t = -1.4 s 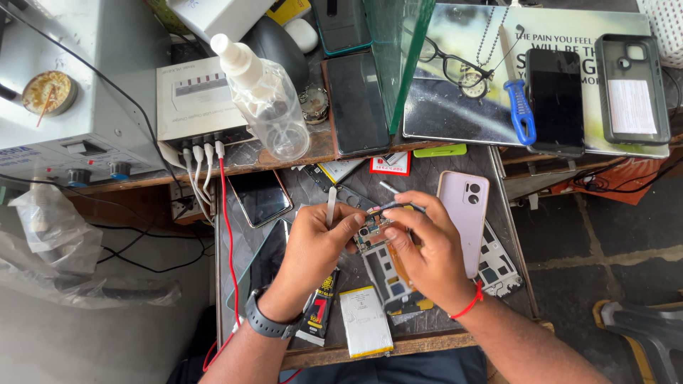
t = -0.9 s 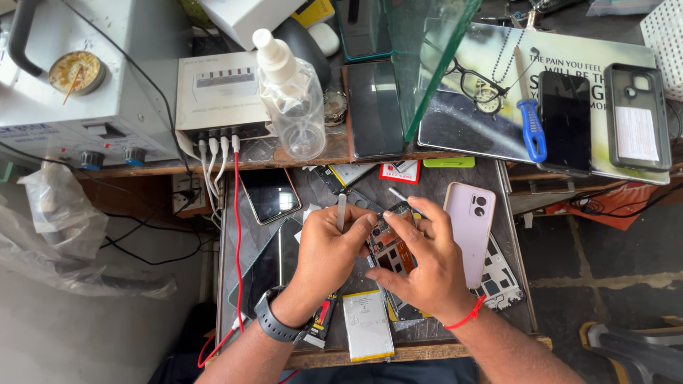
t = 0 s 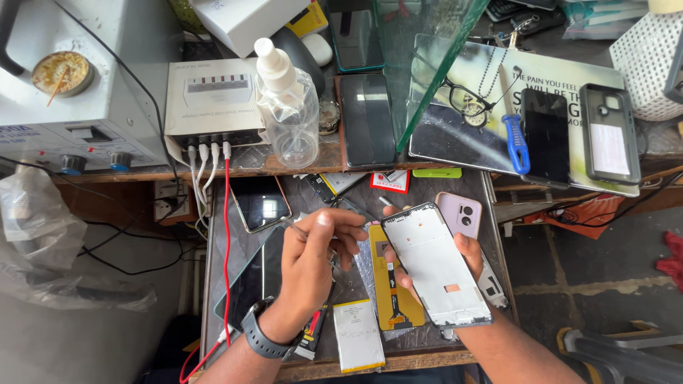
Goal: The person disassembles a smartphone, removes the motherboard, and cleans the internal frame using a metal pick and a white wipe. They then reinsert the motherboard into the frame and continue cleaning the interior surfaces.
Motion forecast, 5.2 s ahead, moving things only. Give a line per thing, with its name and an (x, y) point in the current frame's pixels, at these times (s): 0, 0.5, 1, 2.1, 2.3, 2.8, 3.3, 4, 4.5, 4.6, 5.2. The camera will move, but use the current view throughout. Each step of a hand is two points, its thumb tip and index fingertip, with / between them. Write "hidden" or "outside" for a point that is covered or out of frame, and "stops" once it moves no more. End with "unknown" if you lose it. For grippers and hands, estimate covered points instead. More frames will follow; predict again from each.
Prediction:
smartphone frame with white inner plate: (435, 267) (434, 270) (432, 274) (427, 277) stops
metal tweezers: (302, 233) (315, 256) (348, 261) (369, 276) (360, 267) (354, 263) (350, 264) (357, 269) (359, 268) stops
left hand: (326, 213)/(361, 224) (329, 242)/(352, 236) (379, 249)/(380, 232) (396, 260)/(390, 242) (389, 251)/(385, 233) (384, 247)/(381, 229) (383, 247)/(380, 231) (389, 251)/(383, 237) (389, 251)/(384, 235) (389, 251)/(385, 235) (391, 256)/(385, 238)
right hand: (462, 233)/(391, 215) (465, 241)/(406, 214) (462, 246)/(406, 214) (456, 251)/(399, 234) (455, 251)/(401, 239) (454, 249)/(397, 236) (455, 256)/(397, 245) (457, 251)/(404, 231) (457, 253)/(405, 237) stops

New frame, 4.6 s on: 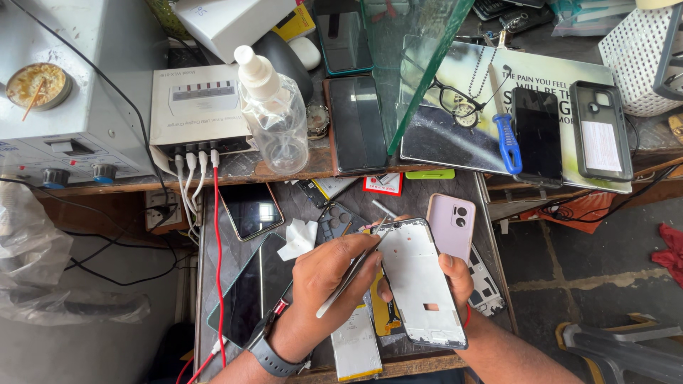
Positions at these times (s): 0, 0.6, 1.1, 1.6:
right hand: (449, 257)/(397, 243) (447, 256)/(392, 244) (447, 257)/(391, 243) (444, 258)/(384, 232)

